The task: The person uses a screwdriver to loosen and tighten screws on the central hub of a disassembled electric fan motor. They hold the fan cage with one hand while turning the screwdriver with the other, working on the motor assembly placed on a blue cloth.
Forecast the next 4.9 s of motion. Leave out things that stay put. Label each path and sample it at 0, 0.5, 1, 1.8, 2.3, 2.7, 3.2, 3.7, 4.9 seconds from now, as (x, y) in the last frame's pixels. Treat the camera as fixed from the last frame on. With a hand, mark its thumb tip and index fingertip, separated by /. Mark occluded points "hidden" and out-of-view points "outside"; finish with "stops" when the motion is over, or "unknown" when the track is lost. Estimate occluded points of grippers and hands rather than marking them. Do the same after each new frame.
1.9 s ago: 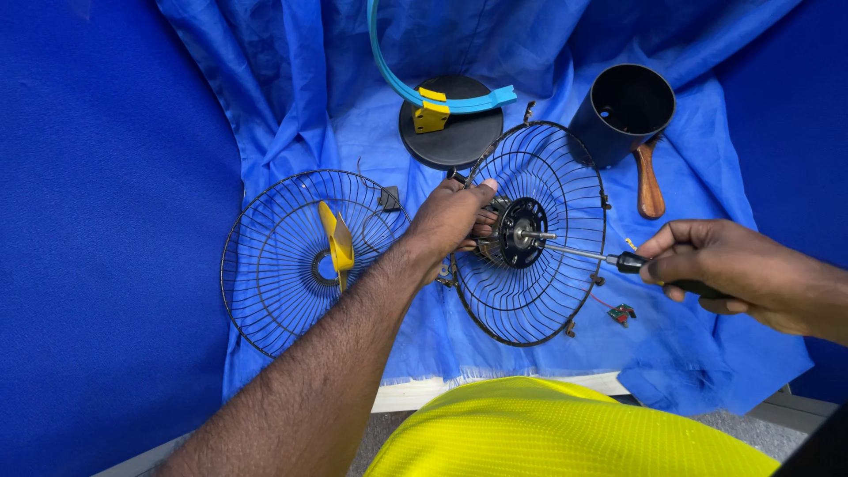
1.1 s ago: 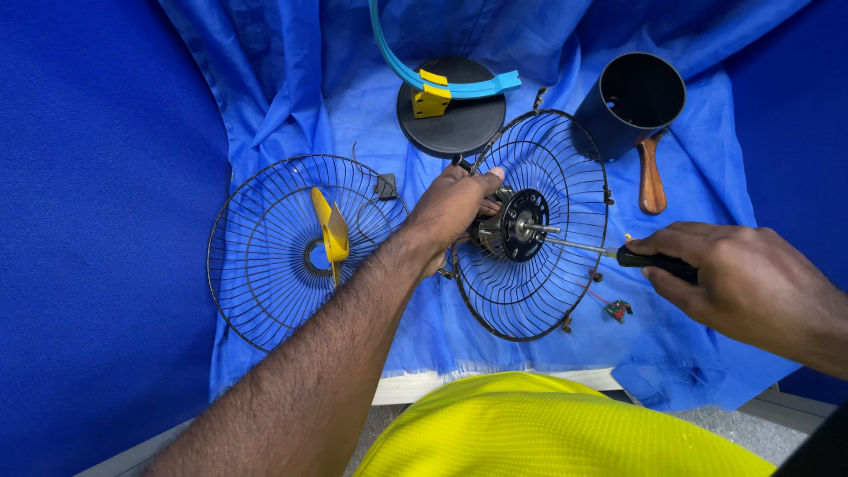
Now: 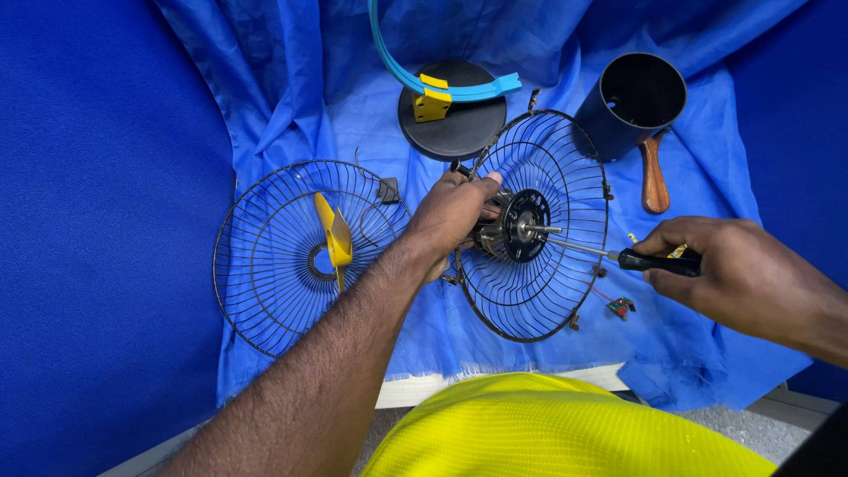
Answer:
black-handled screwdriver: (628, 258) (628, 256) (627, 258) (625, 257) (629, 256) (628, 257) (628, 258) (623, 249) (663, 202)
black wire fan cage with motor: (525, 225) (522, 224) (522, 223) (522, 224) (525, 227) (523, 225) (524, 227) (517, 227) (506, 223)
left hand: (494, 177)/(484, 192) (492, 177)/(484, 192) (492, 174)/(483, 188) (490, 175)/(481, 189) (494, 174)/(482, 190) (493, 174)/(482, 189) (495, 168)/(483, 188) (488, 172)/(480, 191) (437, 180)/(455, 203)
right hand: (647, 281)/(644, 256) (669, 251)/(657, 273) (647, 287)/(646, 258) (649, 278)/(637, 253) (660, 255)/(655, 263) (647, 275)/(649, 257) (642, 270)/(634, 254) (644, 246)/(646, 256) (665, 228)/(653, 228)

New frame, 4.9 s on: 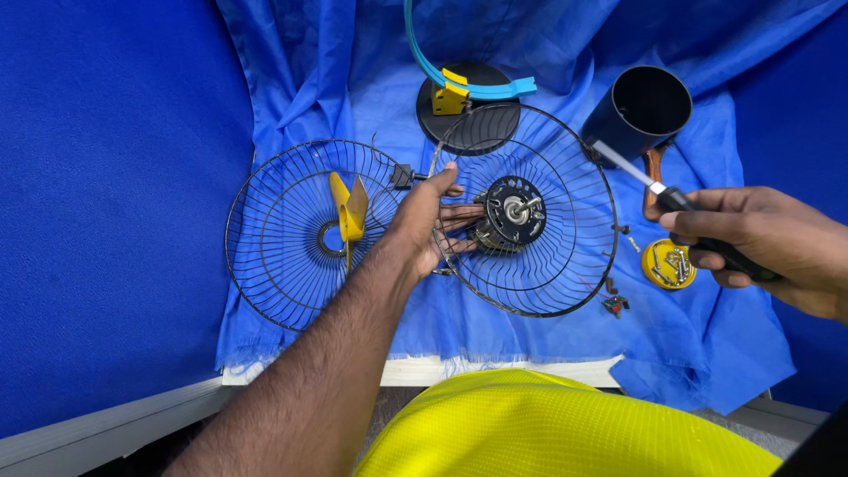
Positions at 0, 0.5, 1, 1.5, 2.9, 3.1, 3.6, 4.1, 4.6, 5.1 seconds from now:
black-handled screwdriver: (669, 199) (720, 253) (701, 251) (733, 252) (735, 266) (735, 266) (715, 259) (703, 256) (726, 243) (656, 213)
black wire fan cage with motor: (514, 212) (506, 213) (506, 218) (512, 219) (523, 225) stops
small metal screw: hidden hidden hidden hidden hidden hidden hidden hidden (682, 240) (628, 206)
left hand: (450, 165)/(464, 190) (438, 212)/(455, 218) (445, 212)/(455, 222) (435, 218)/(422, 218) (436, 204)/(418, 189) (431, 203)/(414, 186) (435, 200)/(422, 180) (426, 193)/(420, 176) (474, 178)/(469, 186) (613, 203)/(623, 208)
right hand: (670, 223)/(657, 224) (686, 255)/(694, 269) (670, 267)/(680, 269) (697, 264)/(703, 262) (699, 276)/(695, 266) (698, 273)/(692, 265) (682, 270)/(683, 263) (675, 264)/(694, 265) (690, 246)/(705, 255) (635, 213)/(641, 228)

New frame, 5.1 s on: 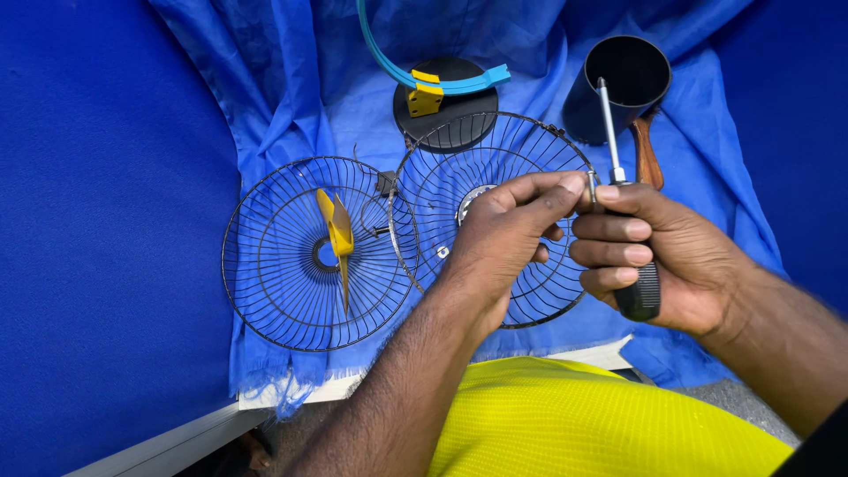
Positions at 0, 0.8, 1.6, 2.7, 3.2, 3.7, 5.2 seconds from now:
black-handled screwdriver: (621, 189) (579, 220) (578, 192) (595, 238) (591, 231) (587, 239) (599, 163)
small metal screw: (592, 186) (457, 216) (439, 203) (452, 224) (458, 211) hidden (468, 214)
left hand: (574, 184)/(589, 188) (452, 223)/(463, 212) (432, 202)/(442, 199) (465, 246)/(468, 220) (466, 229)/(466, 203) (453, 233)/(463, 225) (478, 226)/(465, 203)
right hand: (601, 192)/(608, 206) (620, 246)/(620, 210) (636, 209)/(633, 176) (634, 245)/(625, 236) (631, 229)/(621, 226) (621, 251)/(613, 233) (699, 128)/(699, 102)

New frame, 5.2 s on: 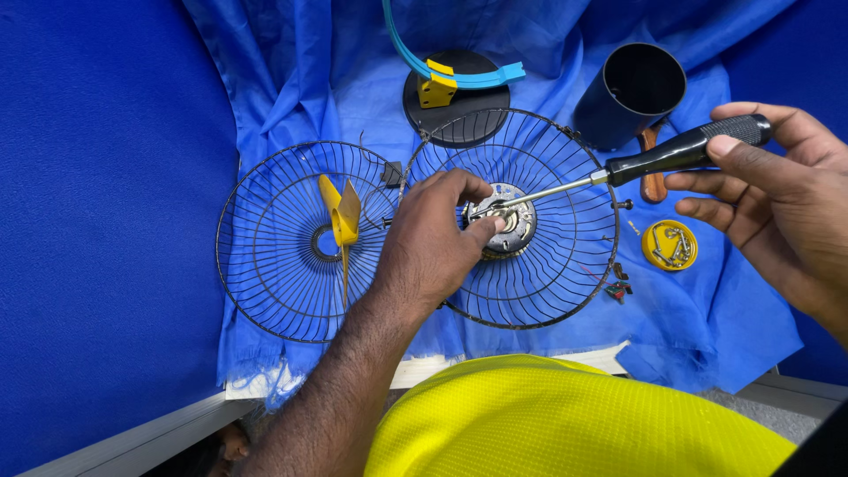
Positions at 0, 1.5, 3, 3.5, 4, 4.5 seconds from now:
black-handled screwdriver: (620, 170) (664, 162) (593, 158) (560, 169) (549, 169) (537, 180)
small metal screw: (486, 212) (513, 211) hidden hidden hidden hidden
left hand: (496, 225)/(484, 200) (428, 220)/(369, 208) (406, 197)/(446, 212) stops
right hand: (726, 141)/(725, 115) (776, 120)/(787, 84) (676, 115)/(698, 61) (615, 141)/(637, 79) (594, 147)/(613, 81) (576, 172)/(590, 103)

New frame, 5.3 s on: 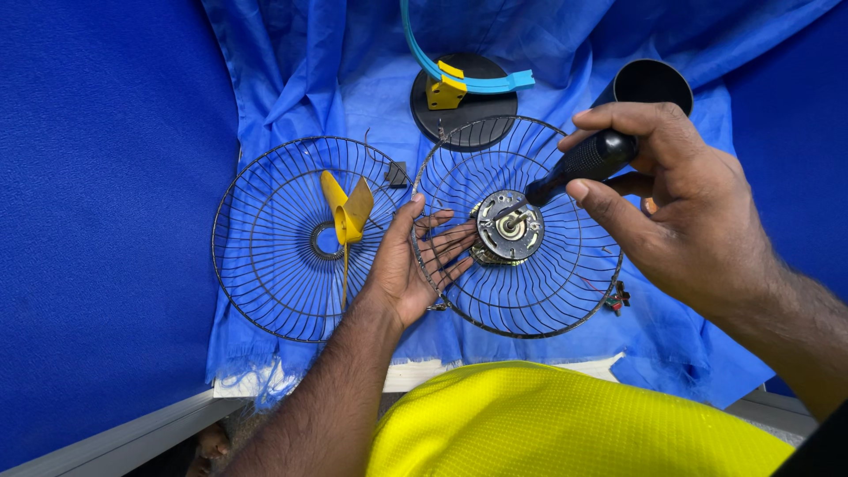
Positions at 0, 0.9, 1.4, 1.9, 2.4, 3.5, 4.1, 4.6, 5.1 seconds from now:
right hand: (576, 194)/(588, 124) (575, 166)/(602, 100) (579, 151)/(607, 94) (592, 150)/(624, 105) (595, 169)/(624, 132) (577, 163)/(612, 131) (602, 178)/(623, 151) (591, 149)/(622, 123) (589, 151)/(624, 125)

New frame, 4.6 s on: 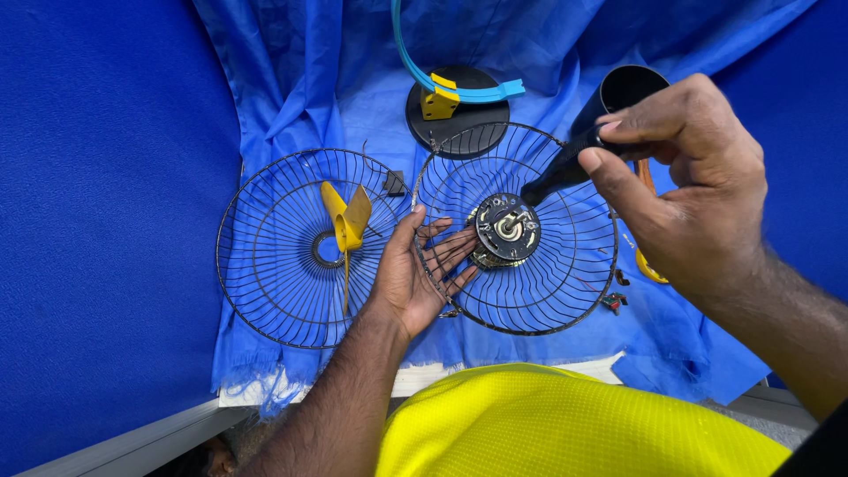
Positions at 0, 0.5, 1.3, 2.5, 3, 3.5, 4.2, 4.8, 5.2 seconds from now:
right hand: (587, 156)/(615, 131) (585, 158)/(618, 133) (590, 174)/(613, 135) (578, 172)/(616, 142) (577, 179)/(607, 142) (585, 186)/(612, 157) (584, 188)/(611, 156) (597, 185)/(623, 149) (597, 196)/(623, 169)

